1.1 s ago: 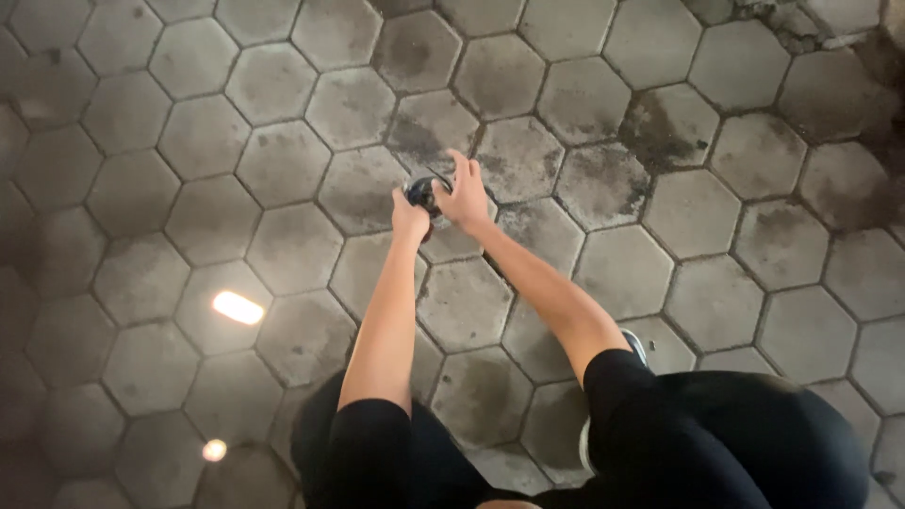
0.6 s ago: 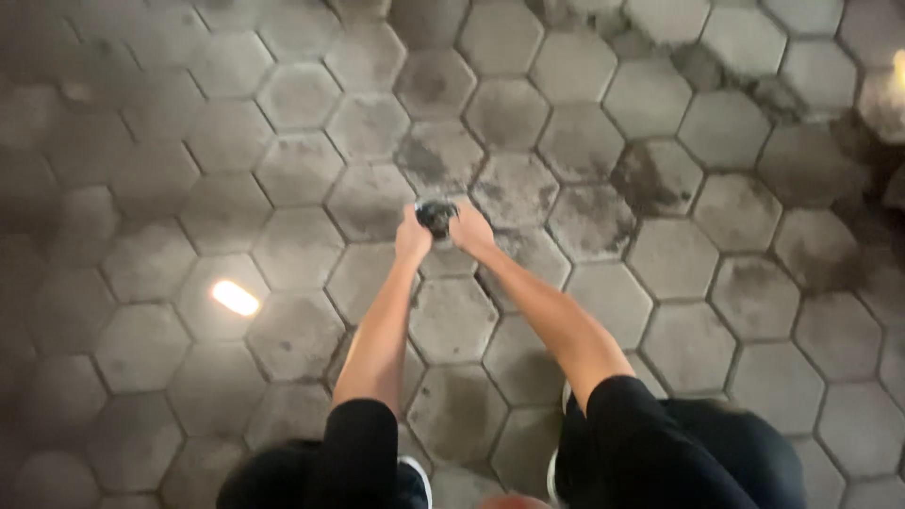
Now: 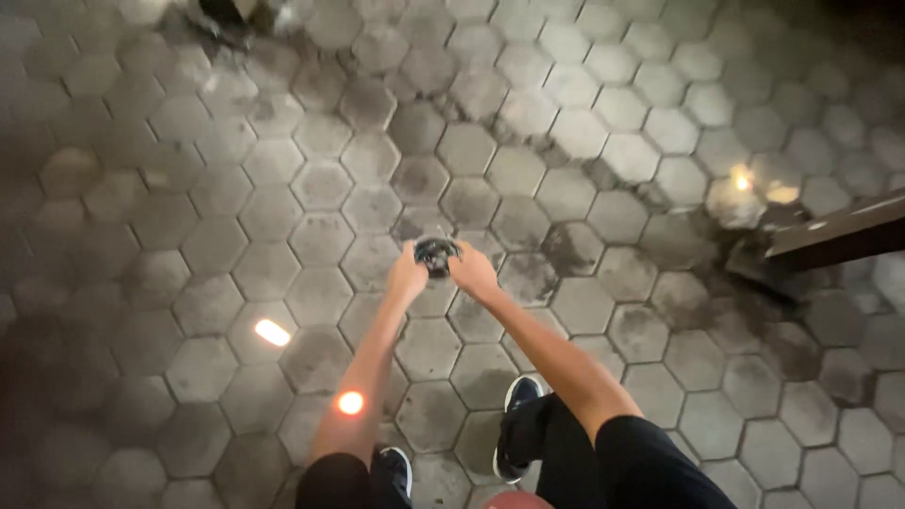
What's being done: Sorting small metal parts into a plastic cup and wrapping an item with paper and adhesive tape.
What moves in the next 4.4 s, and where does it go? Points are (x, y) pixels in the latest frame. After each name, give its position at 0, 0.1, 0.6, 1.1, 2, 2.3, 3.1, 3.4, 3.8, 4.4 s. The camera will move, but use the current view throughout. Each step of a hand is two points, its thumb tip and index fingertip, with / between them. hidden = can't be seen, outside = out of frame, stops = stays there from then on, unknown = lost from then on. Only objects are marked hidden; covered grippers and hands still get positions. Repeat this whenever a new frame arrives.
clear plastic cup of metal parts: (436, 256) (446, 261) (552, 325) (794, 261) outside outside outside outside outside outside
left hand: (419, 262)/(415, 243) (426, 266)/(421, 241) (513, 305)/(525, 275) (749, 245)/(748, 203) outside outside outside outside outside outside
right hand: (455, 257)/(456, 244) (465, 262)/(468, 243) (591, 332)/(599, 294) (846, 289)/(842, 249) outside outside outside outside outside outside

